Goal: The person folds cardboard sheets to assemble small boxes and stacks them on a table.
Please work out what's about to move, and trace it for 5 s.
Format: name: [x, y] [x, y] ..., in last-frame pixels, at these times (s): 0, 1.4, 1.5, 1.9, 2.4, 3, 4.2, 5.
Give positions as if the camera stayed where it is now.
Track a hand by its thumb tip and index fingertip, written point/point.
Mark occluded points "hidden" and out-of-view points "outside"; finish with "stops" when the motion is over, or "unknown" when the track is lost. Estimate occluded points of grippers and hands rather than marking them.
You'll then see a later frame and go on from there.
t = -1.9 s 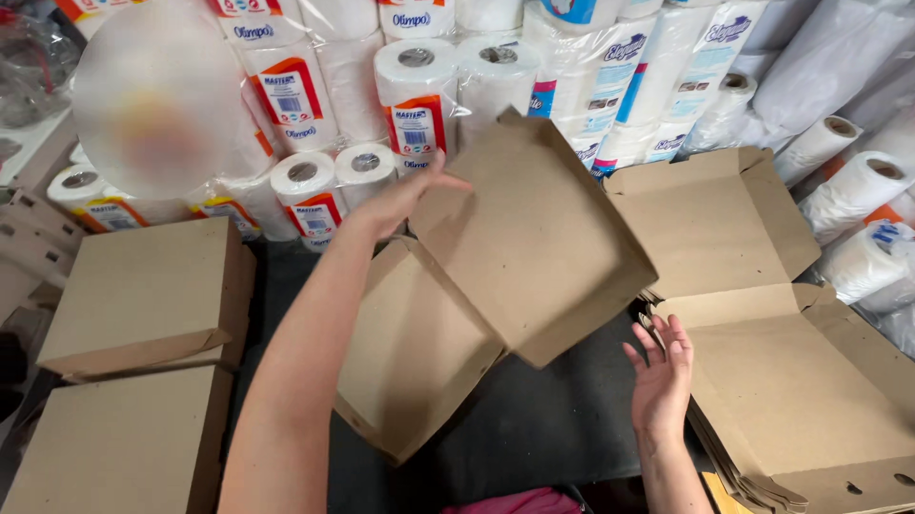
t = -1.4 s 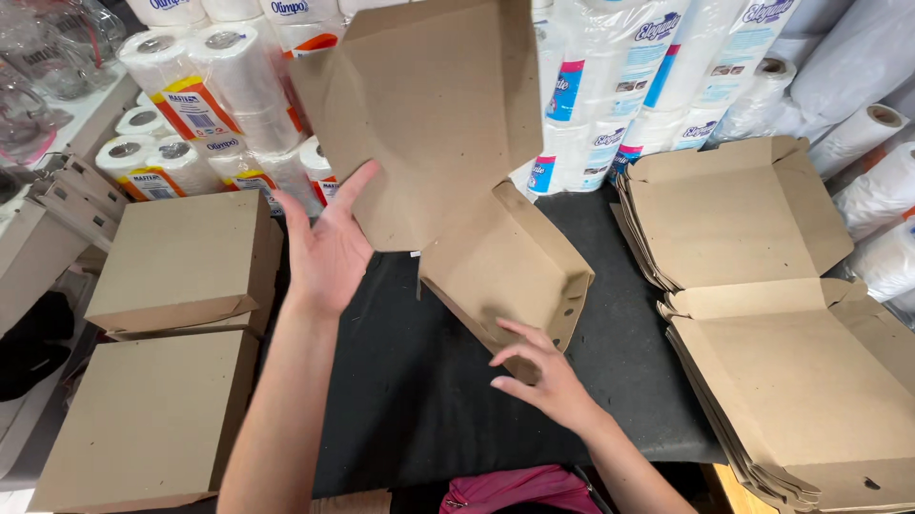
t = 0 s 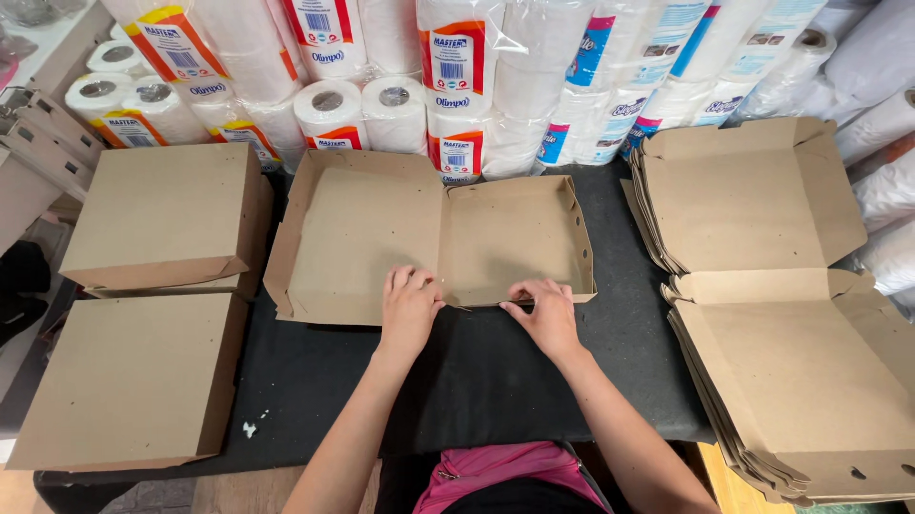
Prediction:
brown cardboard pizza box: [436, 240] [464, 246] [488, 251] [526, 250] [527, 249] [524, 249] [521, 248] [535, 228]
left hand: [440, 307]/[435, 304] [485, 318]/[481, 294] [484, 330]/[483, 302] [462, 333]/[470, 324] [366, 340]/[382, 318] [361, 334]/[362, 334] [378, 308]/[358, 302] [481, 166]/[432, 97]
right hand: [507, 307]/[514, 302] [523, 295]/[528, 296] [546, 295]/[551, 295] [544, 322]/[543, 303] [513, 318]/[512, 314] [511, 304]/[513, 303] [512, 312]/[511, 314] [638, 314]/[662, 296]

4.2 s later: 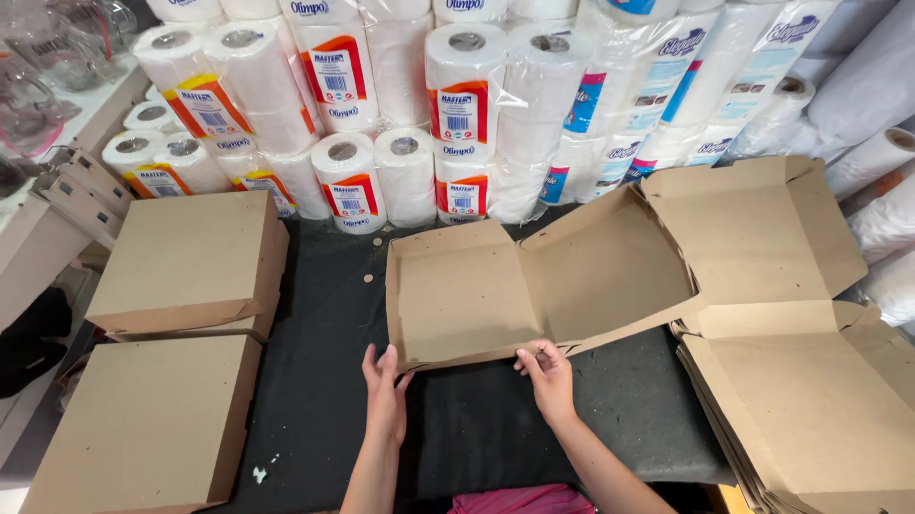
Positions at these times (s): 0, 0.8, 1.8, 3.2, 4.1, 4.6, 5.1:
brown cardboard pizza box: [526, 286] [539, 266] [504, 309] [177, 409] [179, 401] [179, 401] hidden
left hand: [388, 350]/[368, 344] [485, 214]/[440, 153] [445, 354]/[441, 325] outside [232, 488]/[153, 500] [573, 379]/[576, 344] outside/[797, 484]
right hand: [520, 351]/[519, 353] [644, 352]/[667, 332] [586, 348]/[587, 335] [203, 353]/[196, 345] [321, 344]/[323, 309] [797, 419]/[819, 397] outside

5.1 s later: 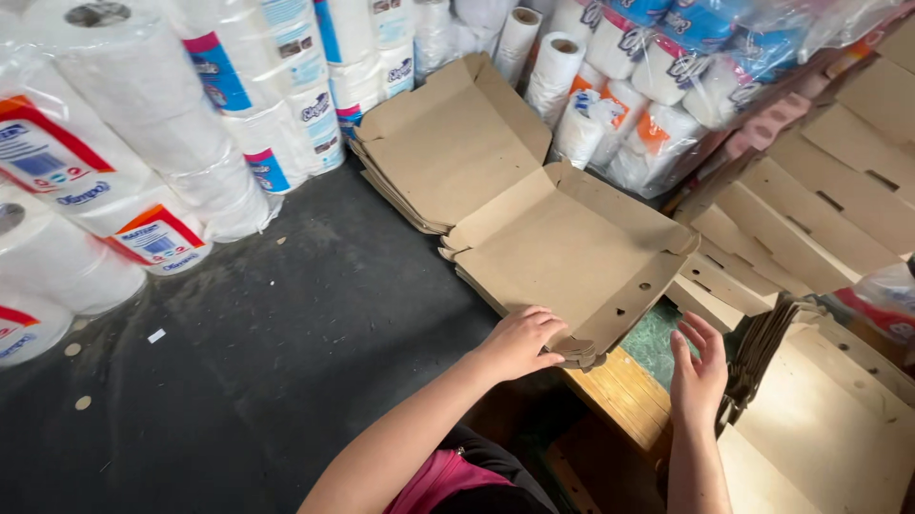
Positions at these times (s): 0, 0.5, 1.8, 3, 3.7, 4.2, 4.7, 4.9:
unfolded brown cardboard box sheet: [515, 214] [521, 213] [517, 212] [518, 205] [521, 214] [515, 204] [527, 177] [529, 183]
left hand: [562, 359]/[563, 326] [566, 322]/[563, 326] [552, 343]/[547, 340] [555, 357]/[557, 328] [515, 261]/[535, 274] [515, 262]/[538, 275] [487, 233]/[518, 238] [522, 269]/[521, 258]
right hand: [675, 332]/[691, 313] [688, 318]/[693, 300] [580, 338]/[578, 331] [575, 282]/[576, 282] [669, 298]/[657, 297] [688, 212]/[676, 219] [708, 187]/[712, 172] [682, 163]/[634, 176]

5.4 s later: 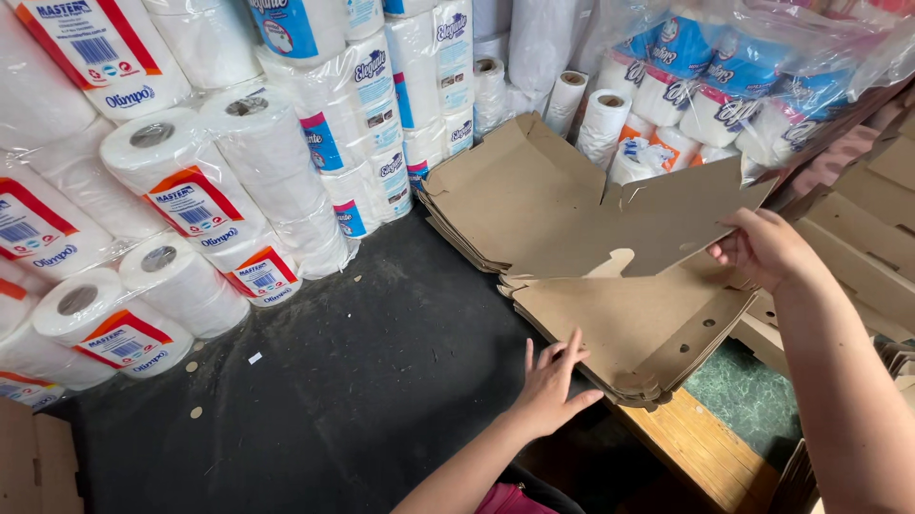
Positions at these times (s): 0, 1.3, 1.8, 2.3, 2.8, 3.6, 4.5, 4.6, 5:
unfolded brown cardboard box sheet: [586, 221] [621, 281] [377, 262] [295, 303] [294, 308] [295, 307] [290, 311] stops
left hand: [599, 389]/[573, 328] [469, 285]/[460, 281] [229, 244]/[232, 252] [185, 279]/[188, 268] [319, 399]/[305, 395] [381, 419]/[368, 411] [378, 419]/[366, 411] [376, 424]/[367, 412] [274, 480]/[265, 475]

